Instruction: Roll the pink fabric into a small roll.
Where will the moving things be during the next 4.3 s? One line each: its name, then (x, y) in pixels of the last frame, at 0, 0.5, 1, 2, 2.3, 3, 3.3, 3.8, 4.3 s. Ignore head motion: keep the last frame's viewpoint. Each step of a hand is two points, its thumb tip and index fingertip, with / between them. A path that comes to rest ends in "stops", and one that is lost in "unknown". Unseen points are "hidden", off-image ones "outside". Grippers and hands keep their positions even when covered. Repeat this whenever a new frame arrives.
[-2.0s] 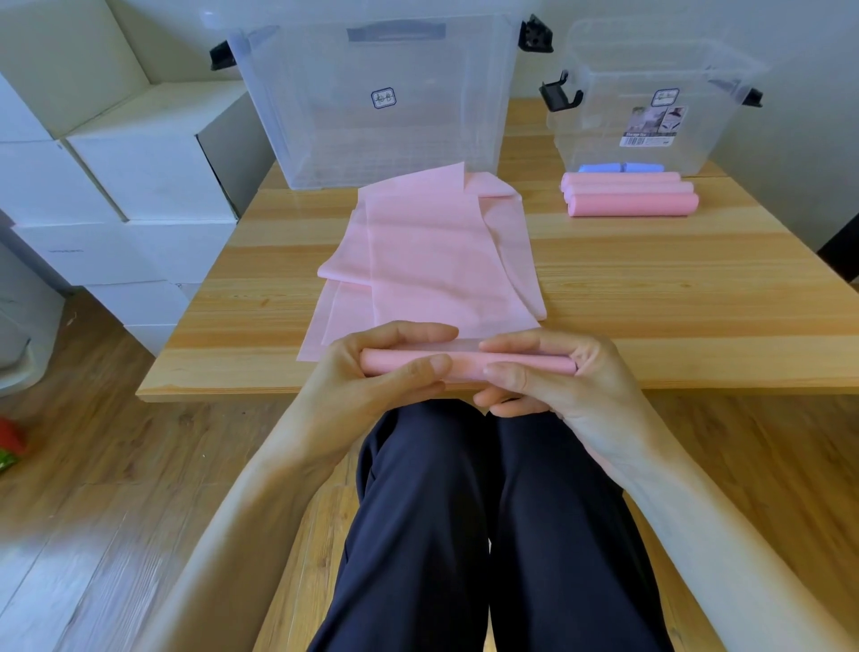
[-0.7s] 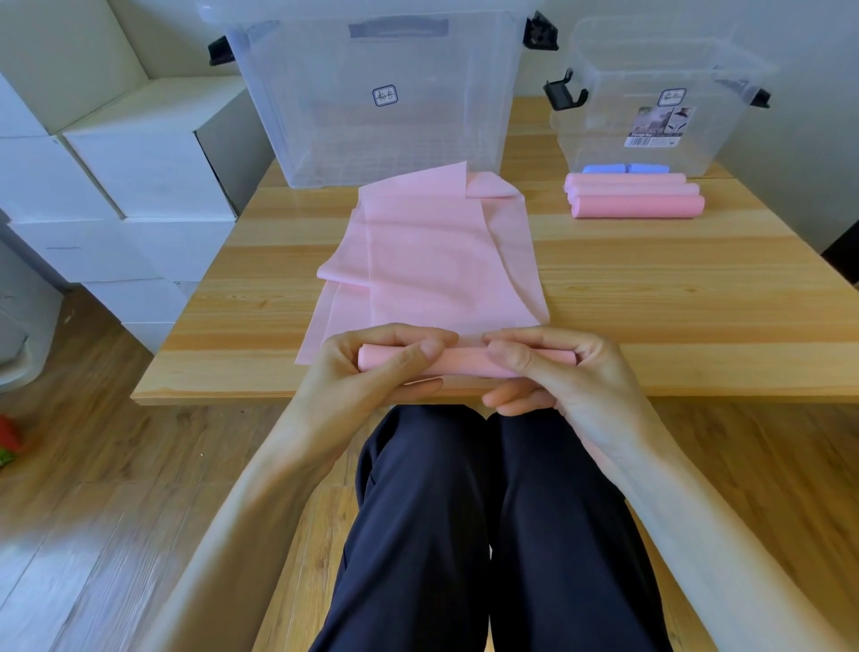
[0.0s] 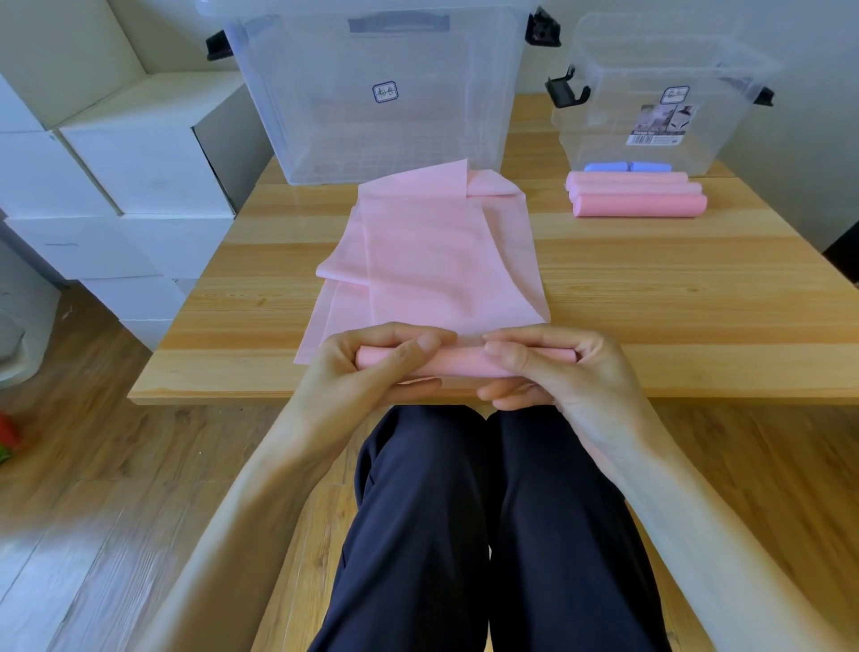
pink fabric strip: (464, 360) (467, 357) (452, 353) (448, 354) (451, 359) (448, 360) (445, 352) (444, 369) (432, 368)
left hand: (429, 339)/(453, 336) (437, 350)/(453, 338) (422, 334)/(437, 329) (423, 341)/(433, 335) (423, 346)/(433, 338) (418, 347)/(433, 339) (413, 339)/(429, 331) (404, 347)/(436, 342) (401, 357)/(422, 348)
right hand: (491, 349)/(479, 338) (489, 339)/(479, 338) (480, 353)/(467, 329) (474, 350)/(461, 334) (480, 337)/(468, 345) (475, 345)/(465, 350) (471, 352)/(465, 341) (470, 358)/(456, 361) (461, 355)/(456, 359)

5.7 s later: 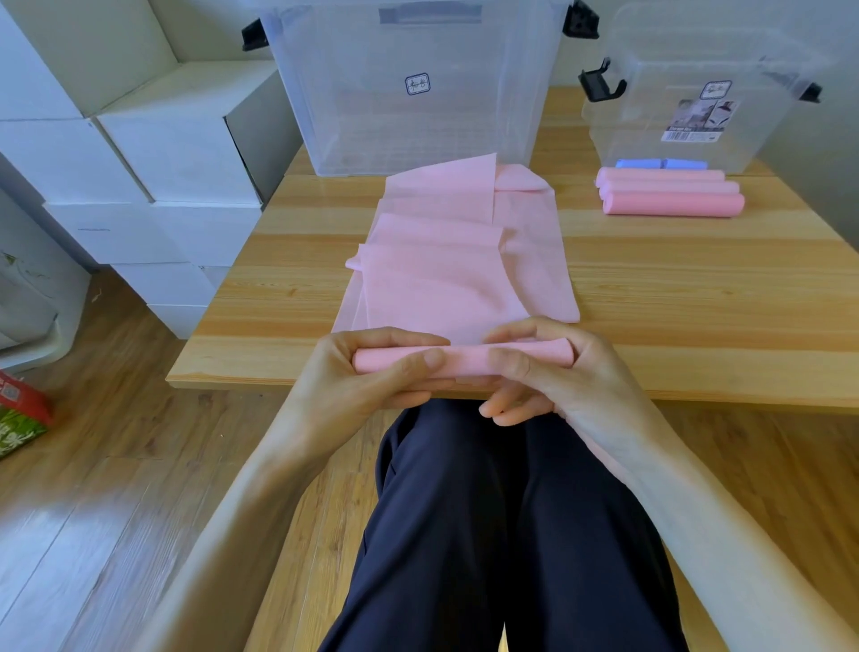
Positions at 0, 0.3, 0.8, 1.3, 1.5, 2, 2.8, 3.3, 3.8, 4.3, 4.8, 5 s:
left hand: (439, 354)/(448, 345) (439, 360)/(448, 343) (436, 346)/(446, 349) (435, 354)/(441, 338) (433, 349)/(439, 348) (425, 352)/(438, 334) (422, 349)/(434, 336) (425, 350)/(437, 347) (431, 346)/(441, 347) (442, 358)/(436, 355) (423, 346)/(450, 343) (423, 340)/(449, 345)
right hand: (488, 352)/(479, 349) (495, 339)/(486, 359) (490, 357)/(480, 336) (487, 348)/(488, 355) (487, 354)/(480, 345) (484, 348)/(468, 353) (483, 342)/(472, 359) (483, 354)/(466, 347) (483, 382)/(476, 361) (481, 384)/(479, 337) (495, 369)/(490, 374) (493, 370)/(485, 359)

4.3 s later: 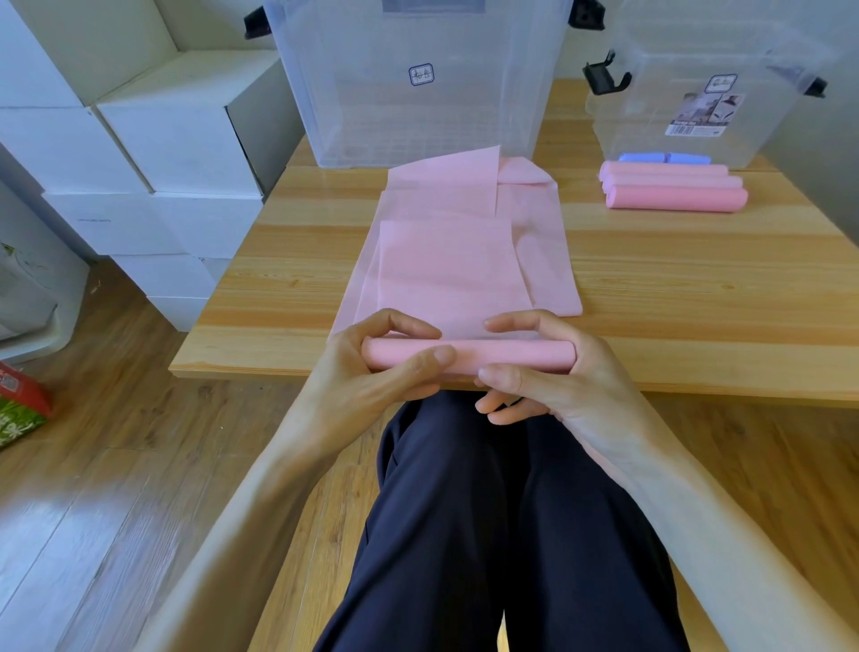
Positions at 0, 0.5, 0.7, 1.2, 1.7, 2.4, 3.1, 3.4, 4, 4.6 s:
left hand: (446, 348)/(440, 345) (427, 336)/(454, 333) (427, 330)/(452, 336) (435, 334)/(448, 330) (440, 350)/(448, 335) (434, 341)/(441, 334) (430, 336)/(443, 343) (435, 354)/(445, 334) (428, 335)/(438, 341) (432, 348)/(441, 343)
right hand: (485, 374)/(483, 328) (499, 359)/(493, 365) (497, 360)/(489, 350) (492, 371)/(486, 341) (500, 352)/(489, 360) (492, 360)/(483, 347) (491, 369)/(484, 332) (499, 347)/(490, 354) (491, 366)/(481, 343) (502, 348)/(486, 345)

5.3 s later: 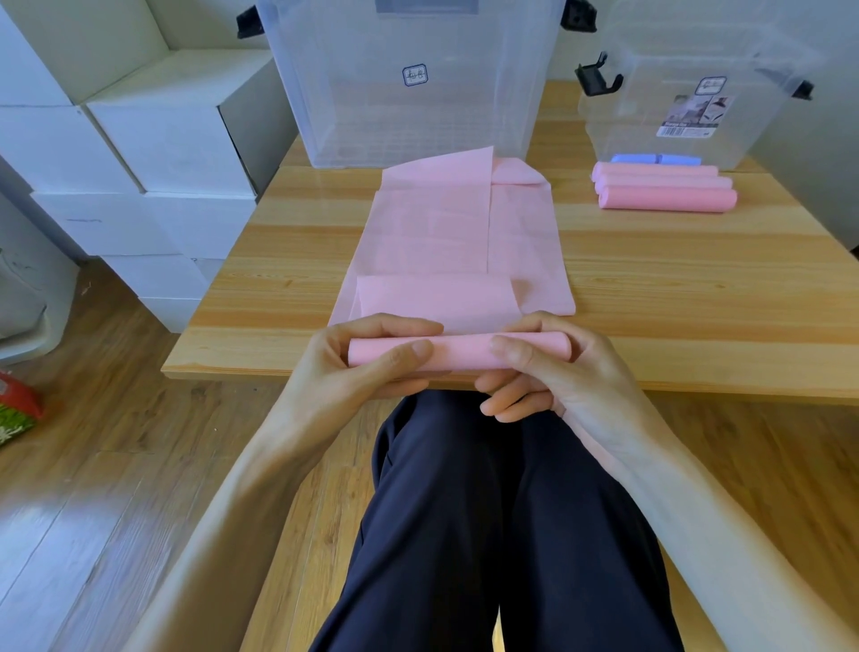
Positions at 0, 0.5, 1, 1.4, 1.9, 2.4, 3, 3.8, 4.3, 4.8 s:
left hand: (426, 343)/(442, 332) (423, 341)/(433, 342) (420, 336)/(429, 344) (417, 336)/(430, 327) (418, 345)/(426, 335) (445, 363)/(425, 320) (411, 342)/(418, 340) (424, 348)/(431, 333) (418, 342)/(427, 332) (427, 353)/(428, 332)
right hand: (496, 343)/(491, 351) (491, 342)/(481, 349) (485, 353)/(474, 340) (490, 348)/(477, 329) (492, 336)/(479, 344) (476, 360)/(490, 321) (488, 352)/(487, 335) (491, 339)/(490, 348) (481, 355)/(475, 338) (475, 358)/(477, 349)

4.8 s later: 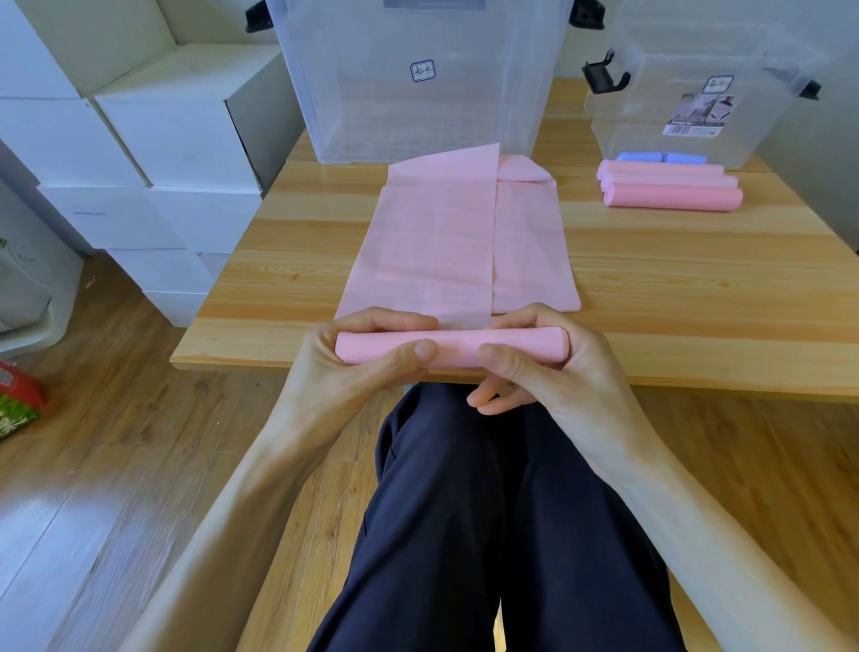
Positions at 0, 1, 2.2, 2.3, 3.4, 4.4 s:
pink fabric strip: (454, 347) (455, 345) (455, 352) (459, 350) (642, 240) (676, 211)
left hand: (435, 345)/(436, 324) (447, 355)/(444, 326) (422, 335)/(433, 333) (422, 340)/(435, 332) (593, 264)/(610, 232) (633, 219)/(644, 196)
right hand: (483, 351)/(484, 343) (484, 341)/(494, 333) (487, 353)/(485, 335) (492, 344)/(488, 333) (688, 220)/(683, 224) (716, 205)/(720, 207)

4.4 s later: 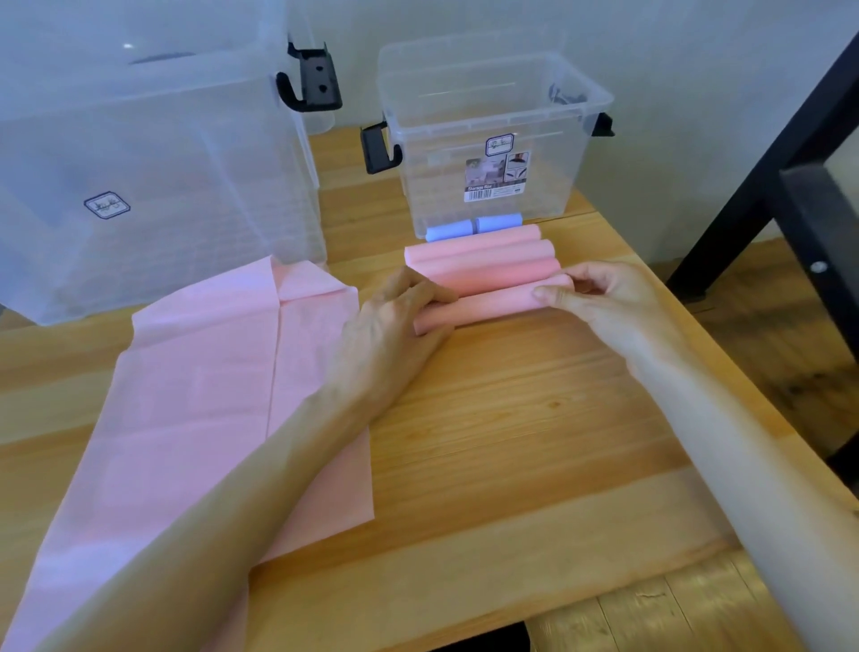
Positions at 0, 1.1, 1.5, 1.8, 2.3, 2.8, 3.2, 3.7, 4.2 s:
pink fabric strip: (174, 430) (174, 430) (174, 430) (174, 430) (174, 430) (174, 430) (174, 430) (182, 453) (216, 423)
left hand: (446, 326)/(451, 295) (439, 330)/(432, 284) (427, 330)/(424, 294) (370, 351)/(377, 336) (199, 425)/(210, 413) (36, 516)/(54, 483) (41, 463)/(49, 428) (89, 416)/(95, 420) (107, 355)/(102, 351)
right hand: (533, 289)/(540, 286) (531, 303)/(565, 254) (545, 300)/(570, 259) (533, 313)/(535, 295) (383, 397)/(383, 390) (273, 469)/(261, 469) (236, 428)/(227, 439) (243, 389)/(228, 398) (291, 318)/(286, 319)

